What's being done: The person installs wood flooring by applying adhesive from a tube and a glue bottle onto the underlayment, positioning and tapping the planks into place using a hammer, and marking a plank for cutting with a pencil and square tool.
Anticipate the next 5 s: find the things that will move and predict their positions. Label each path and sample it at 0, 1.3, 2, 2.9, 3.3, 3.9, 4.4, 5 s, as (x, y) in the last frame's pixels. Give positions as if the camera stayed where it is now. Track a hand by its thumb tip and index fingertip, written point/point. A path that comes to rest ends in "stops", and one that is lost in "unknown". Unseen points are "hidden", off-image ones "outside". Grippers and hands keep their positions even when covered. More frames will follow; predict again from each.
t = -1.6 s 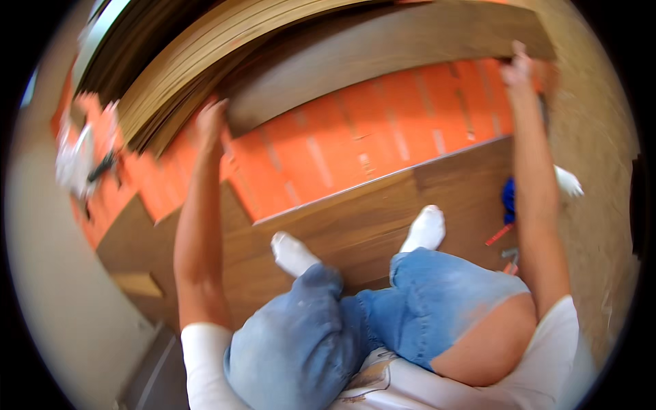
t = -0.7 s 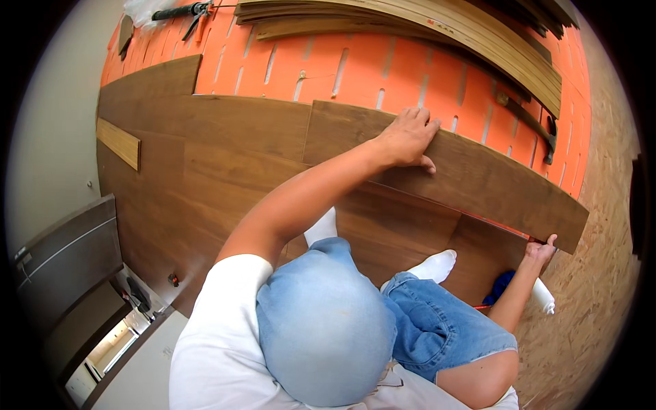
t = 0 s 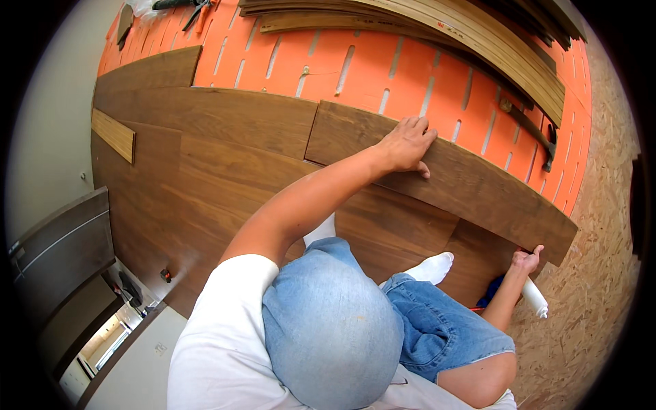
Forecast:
dark brown floor plank: (456, 177) (446, 175) (439, 182) (433, 179) (436, 178) stops
claw hammer with wooden handle: (534, 129) (534, 129) (534, 129) (528, 128) (560, 183) (520, 155) (520, 144) (514, 153)
left hand: (427, 174)/(434, 134) (403, 163)/(418, 128) (414, 172)/(422, 134) (408, 175)/(419, 132) (409, 175)/(419, 131) (408, 173)/(419, 130) (411, 174)/(421, 132) (416, 177)/(423, 135)
right hand: (542, 245)/(538, 237) (518, 230)/(506, 242) (537, 234)/(539, 237) (539, 129)/(536, 125) (566, 167)/(559, 164) (507, 146)/(507, 141) (506, 141)/(505, 136) (506, 146)/(505, 141)

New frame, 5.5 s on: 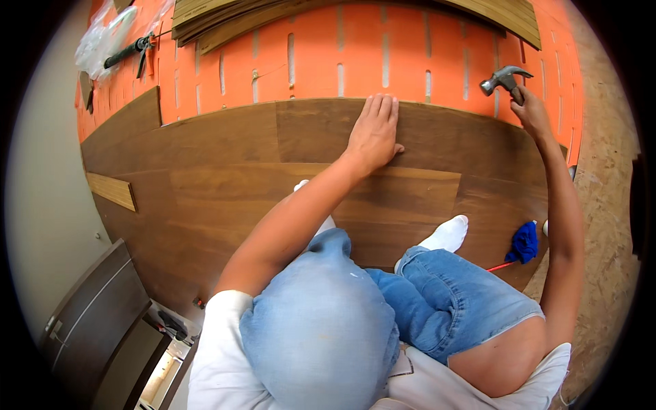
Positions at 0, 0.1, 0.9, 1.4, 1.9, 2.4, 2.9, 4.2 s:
claw hammer with wooden handle: (523, 100) (516, 100) (383, 65) (500, 187) (514, 266) (509, 259) (526, 249) hidden
left hand: (403, 145)/(394, 102) (402, 152)/(393, 111) (375, 172)/(380, 147) (276, 145)/(260, 142) (262, 144)/(243, 137) (274, 144)/(254, 146) (281, 143)/(260, 146) (140, 76)/(140, 79)
right hand: (512, 99)/(517, 97) (505, 96)/(509, 93) (388, 65)/(381, 59) (473, 169)/(481, 167) (514, 246)/(512, 252) (511, 243)/(507, 250) (518, 232)/(516, 247) (514, 129)/(517, 135)

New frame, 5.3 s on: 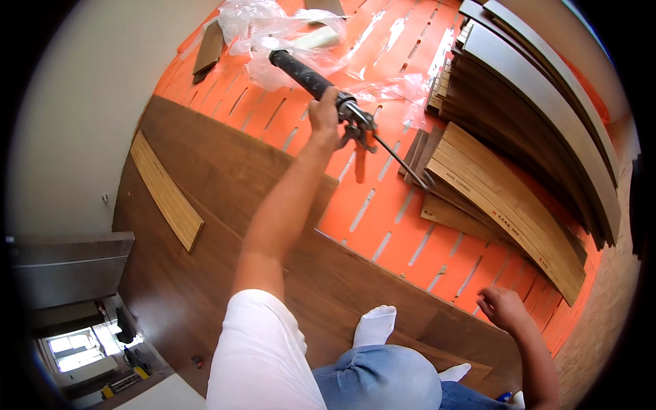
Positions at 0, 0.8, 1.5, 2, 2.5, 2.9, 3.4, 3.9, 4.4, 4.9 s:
black caulking gun with orange handle: (323, 90) (495, 158) (492, 316) (493, 318) (495, 315) (486, 323) (484, 329) (504, 341) (505, 329) (492, 346)
left hand: (336, 88)/(341, 98) (434, 189)/(443, 167) (461, 294)/(472, 288) (469, 290)/(477, 289) (472, 283)/(479, 282) (462, 296)/(470, 296) (453, 302)/(461, 305) (491, 319)/(491, 325) (491, 301)/(491, 307) (472, 328)/(473, 335)
right hand: (482, 303)/(484, 296) (522, 291)/(522, 247) (507, 409)/(511, 390) (500, 405)/(501, 393) (510, 400)/(500, 394) (510, 405)/(496, 405) outside/(485, 406) outside outside outside

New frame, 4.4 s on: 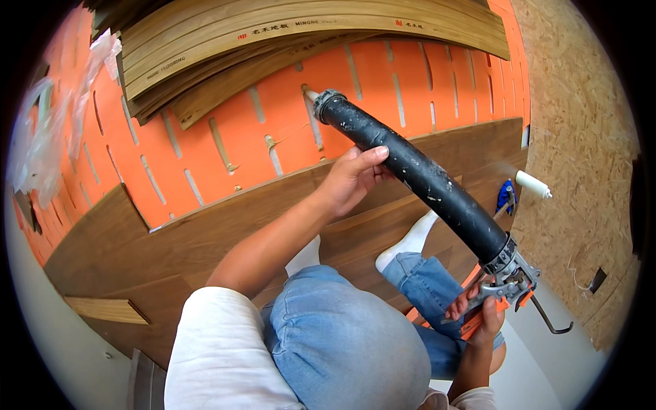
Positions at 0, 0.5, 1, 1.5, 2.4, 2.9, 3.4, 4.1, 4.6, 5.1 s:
black caulking gun with orange handle: (436, 188) (431, 215) (445, 217) (493, 207) (513, 190) (517, 155) (513, 158) (529, 178) (563, 193) (560, 139)
left hand: (384, 148)/(395, 146) (385, 195)/(399, 193) (385, 192)/(398, 193) (446, 168)/(454, 182) (480, 164)/(484, 180) (482, 121)/(488, 135) (479, 128)/(483, 143) (481, 143)/(487, 160) (439, 198)/(439, 196) (346, 215)/(351, 204)
right hand: (494, 299)/(473, 293) (500, 326)/(478, 321) (523, 327)/(470, 312) (500, 326)/(488, 308) (548, 284)/(529, 287) (550, 254)/(531, 246) (547, 256)/(526, 254) (557, 281)/(529, 261) (543, 278)/(546, 254) (545, 189)/(547, 171)

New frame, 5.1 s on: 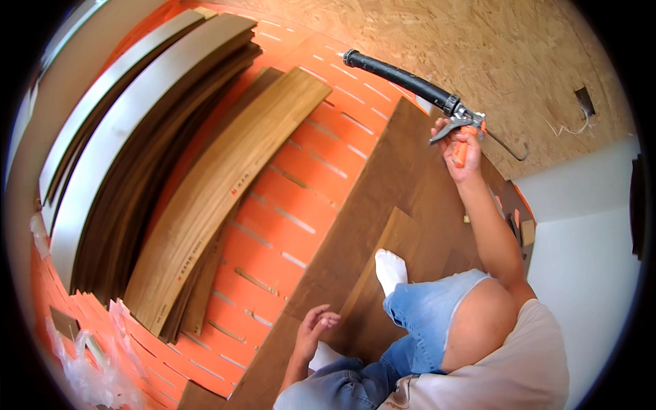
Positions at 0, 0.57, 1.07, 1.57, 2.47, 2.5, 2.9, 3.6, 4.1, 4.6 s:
black caulking gun with orange handle: (420, 87) (316, 34) (305, 48) stops
brown floor plank with light grooved underside: (213, 184) (213, 184) (213, 184) (222, 152) (183, 381) (178, 387) (175, 247) (300, 360) (316, 349) (337, 296)
left hand: (326, 319)/(328, 307) (288, 361)/(283, 355) (303, 375)/(300, 373) (223, 277)/(223, 270) outside/(141, 399) outside/(130, 395) (128, 317)/(134, 302) (274, 292)/(270, 298) (306, 307)/(302, 314) (304, 323)/(297, 334)
right hand: (459, 136)/(446, 119) (344, 58)/(332, 52) (330, 71)/(329, 78) (330, 75)/(337, 92) (303, 267)/(314, 289) (299, 278)/(312, 300) (290, 312)/(296, 314) (388, 123)/(383, 130) (392, 173)/(391, 173) (405, 181)/(409, 190)

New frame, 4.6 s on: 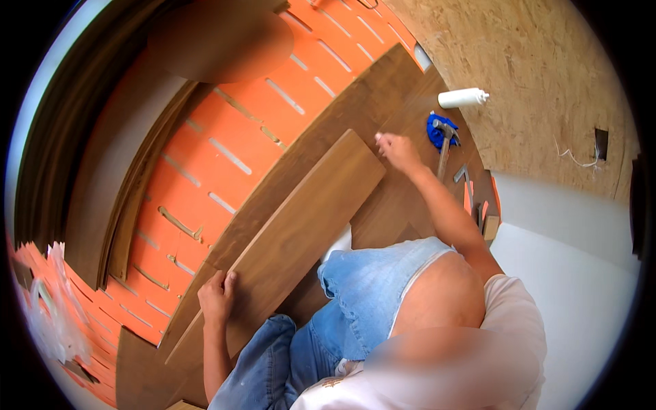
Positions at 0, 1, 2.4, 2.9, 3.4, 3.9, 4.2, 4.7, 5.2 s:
brown floor plank with light grooved underside: (282, 244) (287, 266) (278, 256) (272, 265) (263, 271) (260, 279) (261, 278) (259, 277) (286, 262)
white glue bottle: (462, 98) (462, 96) (157, 223) (131, 274) (136, 286) (138, 310) (139, 316) (144, 310) (195, 212)
left hand: (232, 275)/(225, 285) (243, 270)/(235, 282) (254, 251)/(248, 259) (257, 250)/(251, 257) (259, 250)/(254, 256) (246, 243)/(241, 233) (256, 242)/(255, 233) (260, 244)/(262, 238) (257, 254)/(251, 262)
right hand: (380, 135)/(382, 145) (480, 97)/(466, 92) (146, 242)/(120, 202) (122, 290)/(119, 270) (132, 301)/(124, 285) (135, 328)/(129, 312) (139, 336)/(128, 315) (143, 327)/(133, 308) (185, 230)/(182, 210)

